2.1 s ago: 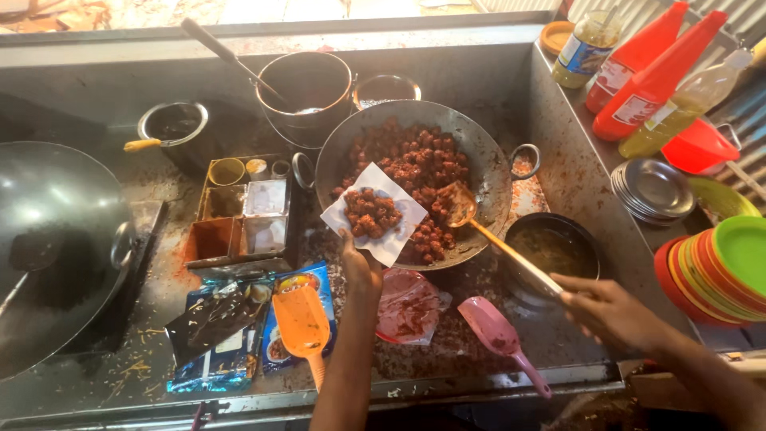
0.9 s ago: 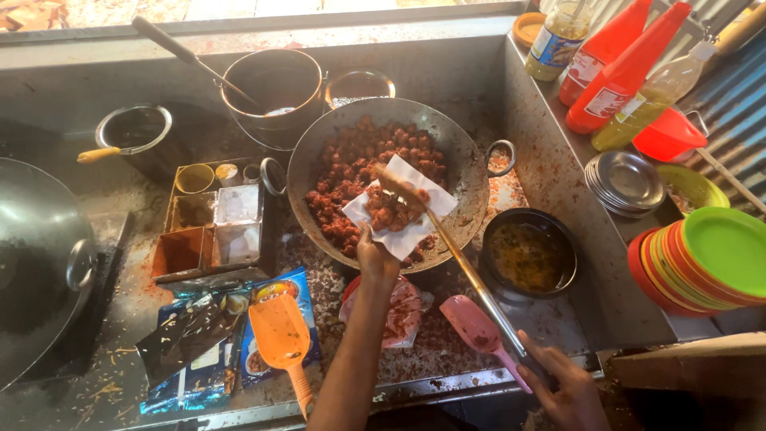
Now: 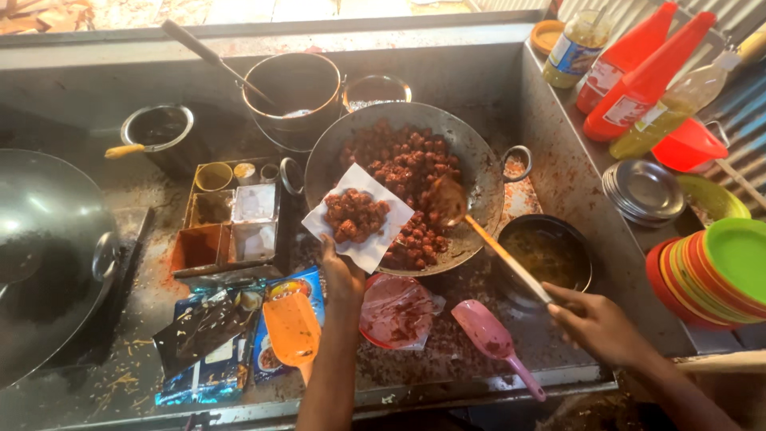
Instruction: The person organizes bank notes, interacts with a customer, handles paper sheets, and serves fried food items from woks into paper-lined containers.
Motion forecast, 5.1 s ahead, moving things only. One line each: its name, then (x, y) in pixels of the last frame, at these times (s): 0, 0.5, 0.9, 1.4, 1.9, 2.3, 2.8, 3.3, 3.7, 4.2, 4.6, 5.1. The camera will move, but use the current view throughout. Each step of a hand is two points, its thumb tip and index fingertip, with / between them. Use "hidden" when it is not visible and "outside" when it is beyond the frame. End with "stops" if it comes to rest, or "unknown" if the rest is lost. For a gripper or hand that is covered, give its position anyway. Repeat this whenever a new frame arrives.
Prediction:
long sauce-stained metal spatula: (505, 256) (499, 250) (488, 258) (489, 250) (481, 283) (502, 240) (535, 201) (489, 221) (518, 255) (540, 256) (349, 333) outside
paper-lined plate of red fried pieces: (357, 217) (399, 208) (409, 203) (400, 205) (390, 200) (379, 210) (363, 221) (376, 233) (392, 253) (370, 308) outside outside
left hand: (324, 234)/(337, 218) (362, 221)/(379, 206) (370, 218)/(390, 206) (365, 218)/(385, 204) (360, 216)/(369, 200) (344, 227)/(361, 210) (329, 242)/(345, 223) (340, 255)/(353, 235) (356, 278)/(367, 254) (335, 359)/(345, 323) outside unknown
right hand: (549, 309)/(545, 282) (553, 362)/(560, 320) (539, 367)/(546, 326) (536, 374)/(544, 334) (545, 392)/(546, 352) (530, 300)/(531, 276) (560, 237)/(558, 217) (536, 268)/(522, 253) (569, 320)/(556, 293) (627, 332)/(600, 296) (474, 360)/(444, 330) outside

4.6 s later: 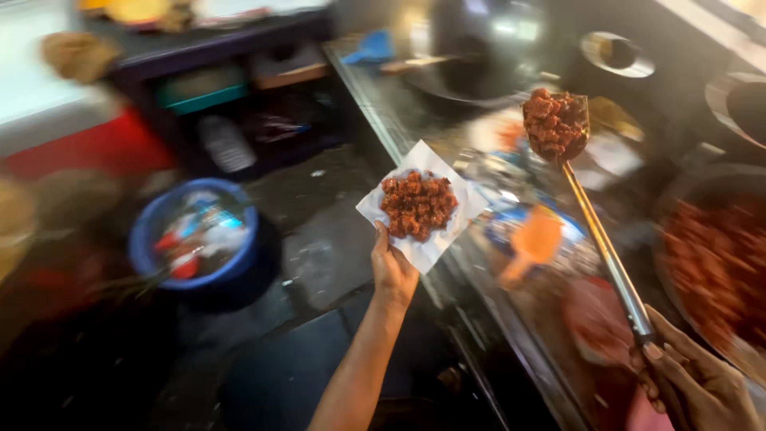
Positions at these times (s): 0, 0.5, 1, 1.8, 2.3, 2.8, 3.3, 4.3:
long sauce-stained metal spatula: (601, 237) (208, 178) outside (36, 234) (46, 231) (58, 230) (66, 205) (581, 282)
paper-lined plate of red fried pieces: (420, 206) (36, 295) outside outside outside outside outside (230, 223)
left hand: (377, 223)/(396, 205) (76, 327)/(96, 292) outside outside outside outside outside (252, 228)/(283, 221)
right hand: (653, 353)/(652, 322) (275, 219)/(273, 196) (65, 258)/(48, 235) (98, 263)/(82, 240) (111, 262)/(96, 242) (99, 259)/(100, 239) (115, 257)/(128, 233) (507, 247)/(509, 240)

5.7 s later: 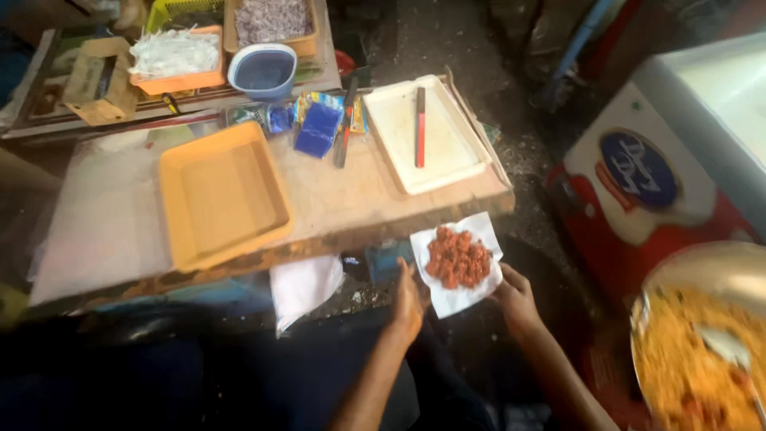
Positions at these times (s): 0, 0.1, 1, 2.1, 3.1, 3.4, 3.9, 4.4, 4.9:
paper-lined plate of red fried pieces: (457, 261) (447, 220) (417, 120) (464, 111) stops
red-handled knife: (420, 127) (420, 127) (375, 100) (443, 134) stops
left hand: (402, 266)/(422, 262) (396, 232)/(404, 233) (371, 160)/(370, 157) (432, 208)/(427, 200) outside outside outside outside outside
right hand: (493, 279)/(483, 271) (479, 242)/(472, 235) (441, 167)/(440, 163) (509, 224)/(504, 220) outside outside outside outside outside

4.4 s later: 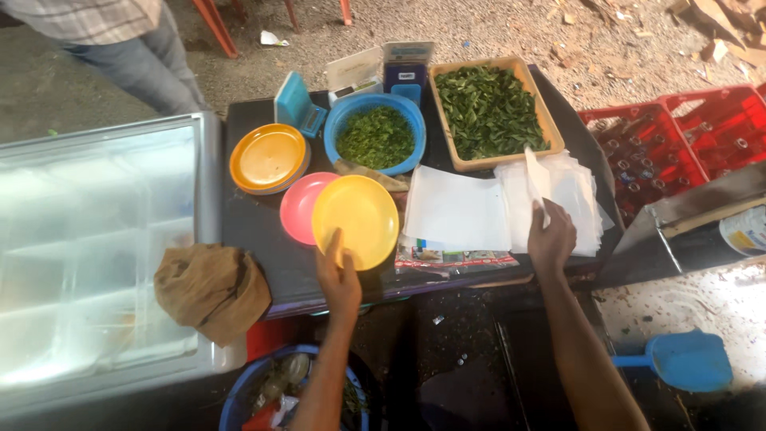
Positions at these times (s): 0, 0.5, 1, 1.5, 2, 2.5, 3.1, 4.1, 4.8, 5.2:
yellow plastic plate: (356, 221) (224, 386) outside outside outside outside outside outside outside outside
white paper sheet: (539, 186) (278, 340) outside outside outside outside outside outside outside outside
left hand: (346, 252)/(342, 233) (248, 359)/(255, 357) outside outside outside outside outside outside outside outside
right hand: (538, 207)/(542, 202) (305, 343)/(296, 305) outside outside outside outside outside outside outside outside

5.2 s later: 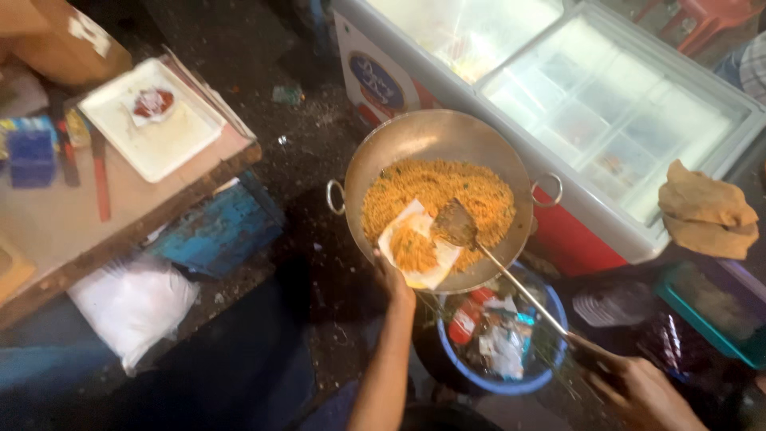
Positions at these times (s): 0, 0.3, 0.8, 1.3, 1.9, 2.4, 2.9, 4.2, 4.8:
yellow plastic plate: (418, 250) (397, 235) (353, 248) (370, 254) (406, 244) (354, 260) (375, 255) (368, 247) (354, 233)
white paper sheet: (418, 245) (398, 227) (355, 242) (371, 249) (408, 239) (355, 255) (376, 250) (369, 242) (355, 227)
long steel spatula with dark handle: (524, 292) (540, 262) (474, 290) (496, 299) (498, 309) (511, 270) (483, 268) (464, 224) (461, 270)
left hand: (373, 256)/(380, 248) (352, 245)/(363, 233) (314, 255)/(318, 246) (331, 257)/(341, 248) (360, 250)/(369, 241) (310, 269)/(320, 258) (334, 257)/(344, 248) (327, 253)/(338, 242) (308, 243)/(321, 229)
right hand: (586, 380)/(572, 337) (605, 351)/(593, 312) (509, 342)/(499, 318) (546, 384)/(539, 352) (559, 399)/(545, 360) (550, 341)/(541, 311) (528, 351)/(529, 321) (524, 312)/(521, 285) (527, 346)/(512, 323)

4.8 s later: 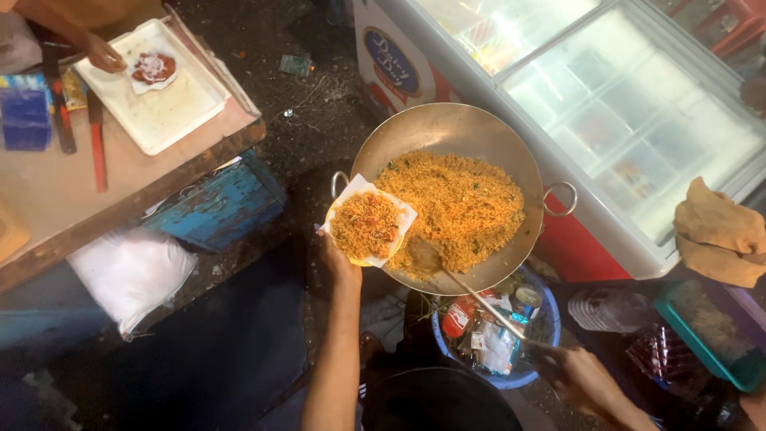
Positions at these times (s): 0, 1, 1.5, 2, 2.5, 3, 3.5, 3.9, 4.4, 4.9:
yellow plastic plate: (367, 227) (390, 237) (421, 234) (354, 208) (198, 160) (180, 131) hidden hidden hidden hidden
white paper sheet: (369, 221) (392, 231) (423, 228) (355, 200) (197, 154) (181, 128) hidden hidden hidden hidden
long steel spatula with dark handle: (482, 302) (514, 298) (515, 273) (490, 287) (490, 287) (490, 287) (490, 287) (490, 287) (490, 287) hidden
left hand: (320, 233)/(335, 220) (347, 243)/(359, 231) (373, 227)/(389, 216) (300, 203)/(319, 189) (150, 166)/(171, 151) (150, 138)/(171, 137) (268, 157)/(284, 158) (396, 353)/(409, 360) outside outside
right hand: (535, 367)/(522, 340) (544, 375)/(539, 346) (527, 351)/(534, 328) (478, 294)/(490, 280) (227, 130)/(230, 130) (206, 118)/(218, 122) (266, 234)/(281, 230) outside outside outside

